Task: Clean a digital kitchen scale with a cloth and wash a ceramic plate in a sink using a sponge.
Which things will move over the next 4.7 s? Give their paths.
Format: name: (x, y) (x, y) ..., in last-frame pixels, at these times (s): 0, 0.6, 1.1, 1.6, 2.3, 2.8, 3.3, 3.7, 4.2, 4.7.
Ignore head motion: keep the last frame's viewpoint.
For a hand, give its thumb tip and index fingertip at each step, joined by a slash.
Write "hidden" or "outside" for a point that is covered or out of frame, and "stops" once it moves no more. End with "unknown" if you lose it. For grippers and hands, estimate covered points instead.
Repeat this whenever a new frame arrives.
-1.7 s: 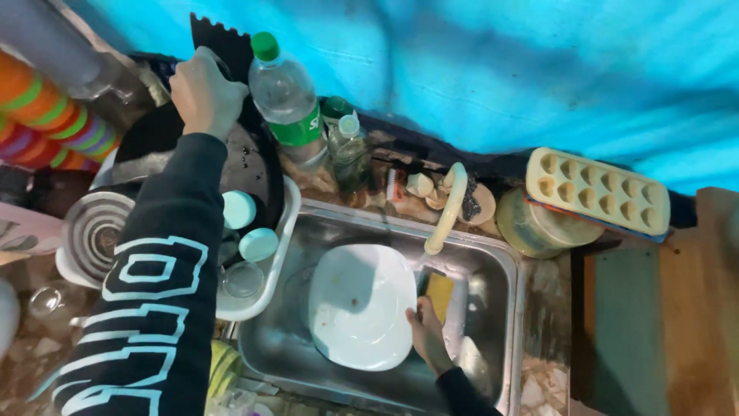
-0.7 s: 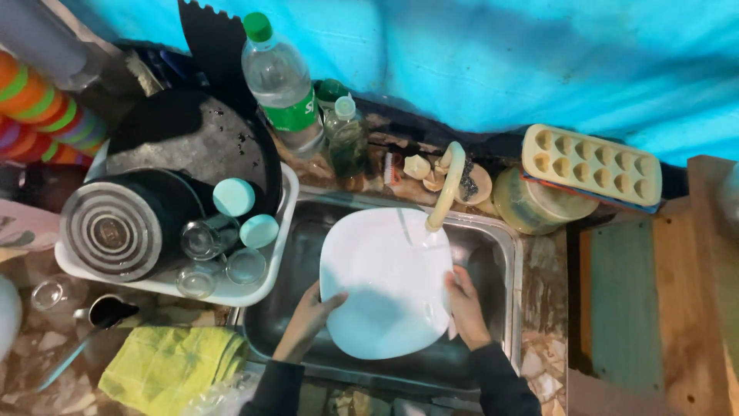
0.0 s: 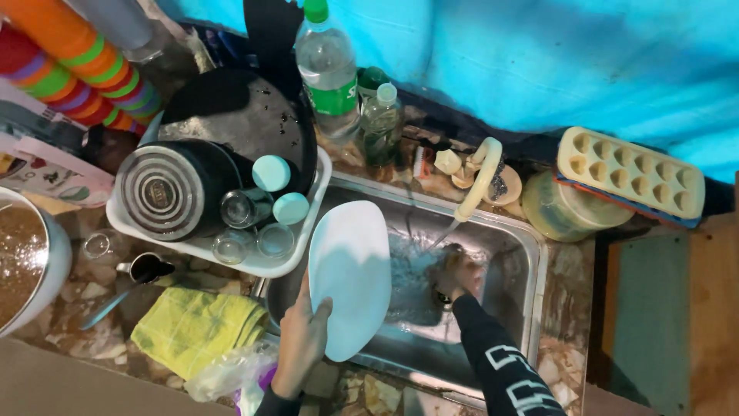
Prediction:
white ceramic plate: (350, 278) (333, 287) (368, 284) (383, 289) (391, 298) (394, 307) (370, 277) (391, 294) (357, 267) (382, 287)
yellow and green sponge: (442, 275) (418, 242) (395, 261) (392, 264) (375, 249) (413, 246) (363, 313) (414, 257) (413, 319) (424, 229)
left hand: (326, 298)/(307, 262) (312, 309)/(288, 273) (354, 295)/(330, 268) (368, 294)/(347, 269) (368, 298)/(356, 276) (372, 309)/(354, 280) (347, 284)/(337, 264) (371, 306)/(355, 283) (337, 282)/(319, 255) (348, 303)/(338, 284)
right hand: (442, 242)/(439, 240) (417, 240)/(415, 224) (397, 264)/(394, 246) (396, 278)/(391, 268) (379, 272)/(377, 242) (406, 252)/(406, 225) (372, 335)/(350, 301) (403, 273)/(405, 246) (422, 324)/(402, 316) (411, 229)/(406, 204)

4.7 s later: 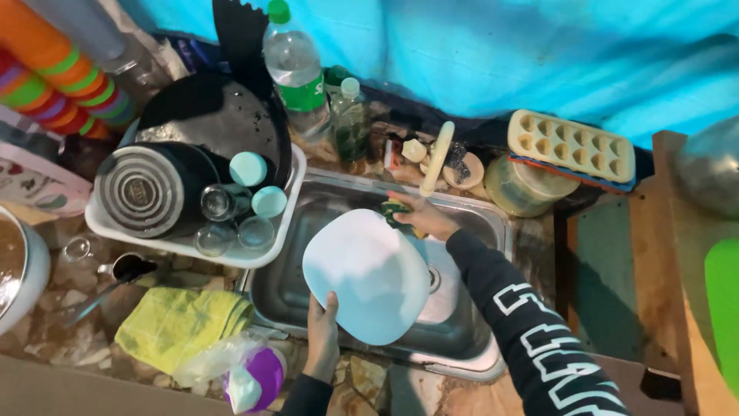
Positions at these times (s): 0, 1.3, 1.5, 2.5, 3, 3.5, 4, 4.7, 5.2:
white ceramic plate: (366, 276) (395, 270) (393, 271) (389, 263) (403, 259) (381, 265) (387, 254) (381, 247) (402, 256)
yellow and green sponge: (401, 215) (479, 163) stops
left hand: (332, 292)/(323, 275) (343, 294)/(348, 285) (340, 280)/(349, 276) (322, 244)/(346, 238) (334, 255)/(353, 253) (317, 264)/(325, 259) (324, 257)/(324, 249) (312, 244)/(321, 232) (349, 268)/(353, 261)
right hand: (392, 218)/(386, 196) (453, 213)/(456, 207) (454, 249)/(447, 246) (443, 267)/(439, 264) (462, 267)/(457, 258) (433, 283)/(433, 251) (448, 294)/(442, 241) (439, 287)/(436, 235) (460, 290)/(461, 247)

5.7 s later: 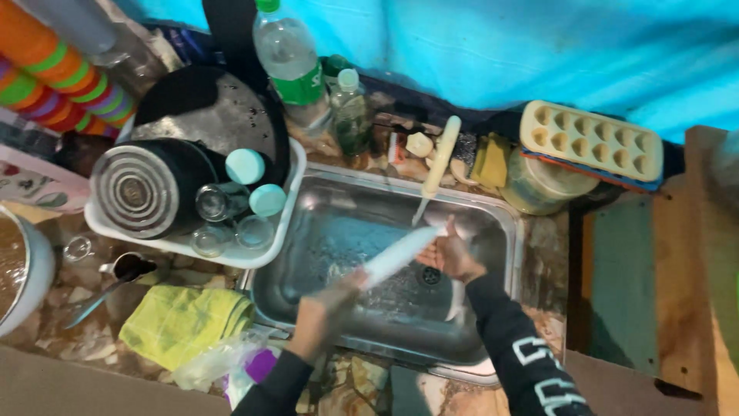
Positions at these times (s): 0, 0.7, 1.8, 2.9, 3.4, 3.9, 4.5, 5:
white ceramic plate: (395, 257) (408, 250) (405, 240) (408, 245) (373, 242) (353, 290) (374, 292) (263, 164)
cream faucet knob: (419, 144) (419, 144) (419, 144) (419, 144) (419, 144) (409, 139) (406, 127) (406, 127)
left hand: (352, 297)/(359, 276) (391, 234)/(365, 203) (342, 242)/(348, 234) (347, 280)/(332, 267) (324, 257)/(323, 249) (344, 300)/(353, 290) (351, 367)/(367, 355) (194, 260)/(190, 239)
right hand: (446, 220)/(420, 236) (478, 218)/(465, 218) (483, 232)/(473, 227) (468, 216)/(455, 201) (449, 189)/(442, 175) (410, 143)/(408, 134) (388, 256)/(382, 280) (312, 163)/(333, 150)

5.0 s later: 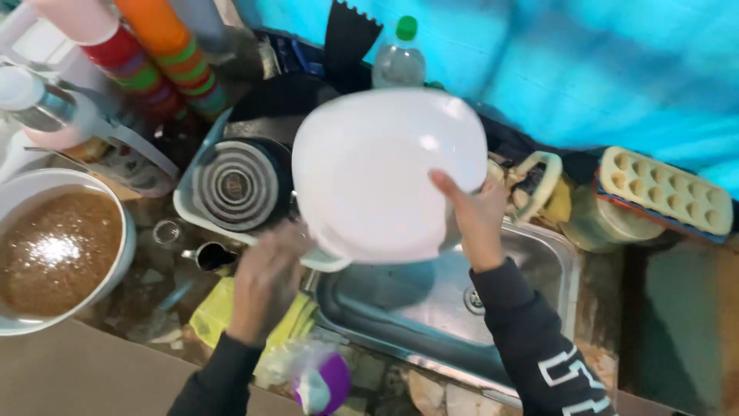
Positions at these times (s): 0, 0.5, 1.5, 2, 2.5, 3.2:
white ceramic plate: (388, 176) (288, 42) (284, 86) (285, 103) (265, 91) (258, 125)
black pot with ringed metal base: (242, 184) (245, 175) (245, 168) (244, 166) (220, 161) (207, 188)
left hand: (307, 260)/(311, 240) (280, 164)/(238, 133) (273, 159)/(227, 127) (271, 155)/(226, 126) (266, 150)/(211, 115) (375, 356)/(354, 309)
right hand: (432, 178)/(441, 168) (314, 30)/(353, 32) (299, 75)/(329, 49) (305, 102)/(339, 68) (314, 134)/(334, 93) (458, 320)/(476, 294)

